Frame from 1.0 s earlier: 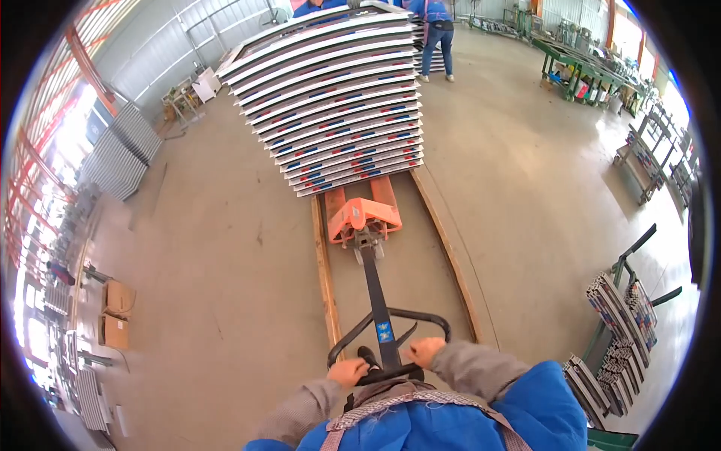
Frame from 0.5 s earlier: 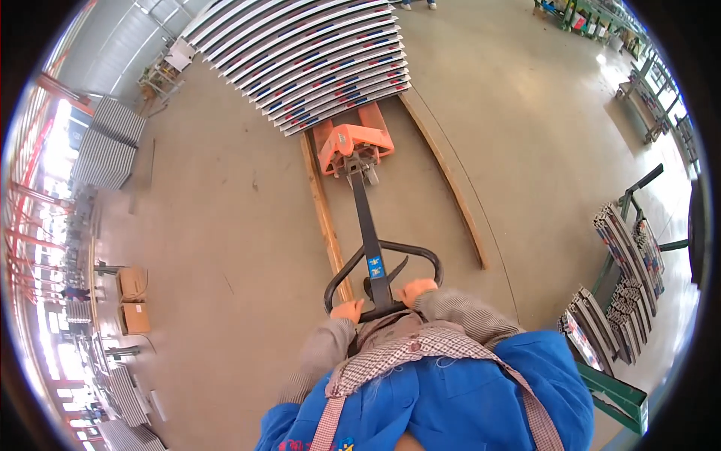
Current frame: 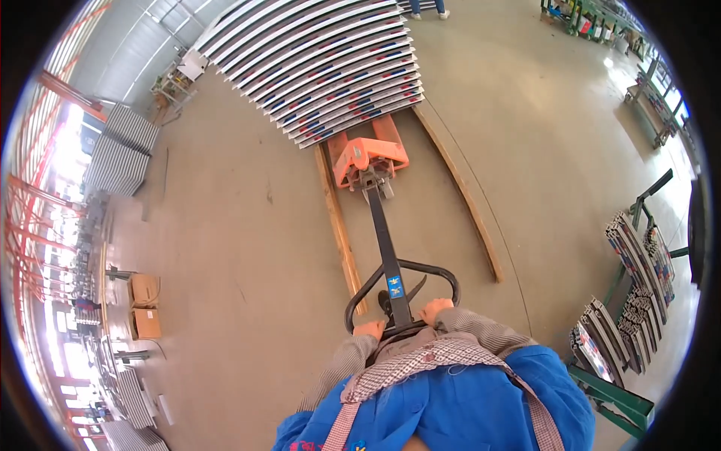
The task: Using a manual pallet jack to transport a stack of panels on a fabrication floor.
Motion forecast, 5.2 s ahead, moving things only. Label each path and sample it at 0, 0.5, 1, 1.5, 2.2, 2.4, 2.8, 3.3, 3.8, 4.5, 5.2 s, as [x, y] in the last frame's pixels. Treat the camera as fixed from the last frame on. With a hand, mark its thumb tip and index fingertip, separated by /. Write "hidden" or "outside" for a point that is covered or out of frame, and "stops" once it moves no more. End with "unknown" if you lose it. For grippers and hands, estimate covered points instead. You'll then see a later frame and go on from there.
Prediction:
orange manual pallet jack: [370, 166] [362, 164] [357, 166] [355, 165] [352, 164] [352, 164] [353, 164] [354, 166] [352, 168] [354, 166] [346, 164]
left hand: [384, 322]/[378, 324] [389, 315]/[385, 314] [382, 307]/[378, 307] [376, 299]/[374, 300] [395, 307]/[391, 311] [395, 308]/[390, 310] [395, 310]/[393, 313] [394, 306]/[390, 310] [378, 289]/[375, 293] [393, 307]/[389, 310] [388, 298]/[384, 300]
right hand: [420, 310]/[428, 309] [419, 296]/[430, 299] [417, 290]/[427, 290] [416, 276]/[426, 276] [422, 281]/[433, 282] [422, 282]/[433, 284] [426, 293]/[434, 292] [422, 287]/[432, 286] [414, 269]/[423, 271] [423, 293]/[433, 293] [421, 278]/[432, 278]

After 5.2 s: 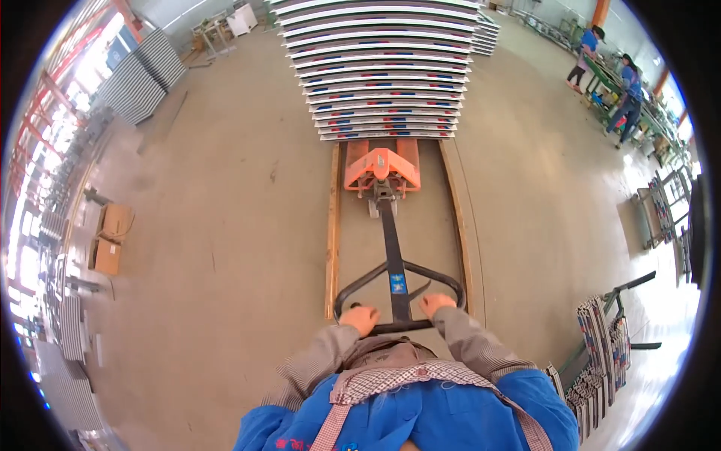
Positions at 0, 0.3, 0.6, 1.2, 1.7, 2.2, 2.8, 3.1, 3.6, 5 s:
orange manual pallet jack: [382, 175] [393, 169] [392, 177] [408, 216] [385, 229] [361, 290] [365, 413] outside outside outside
left hand: [380, 315]/[373, 315] [368, 259]/[364, 256] [371, 318]/[367, 321] [366, 290]/[351, 293] [350, 311]/[338, 312] [336, 360]/[326, 356] [347, 446]/[336, 440] outside outside outside
right hand: [417, 305]/[424, 308] [420, 240]/[428, 246] [406, 312]/[415, 315] [401, 293]/[414, 290] [384, 320]/[399, 319] [368, 377]/[381, 371] outside/[389, 445] outside outside outside

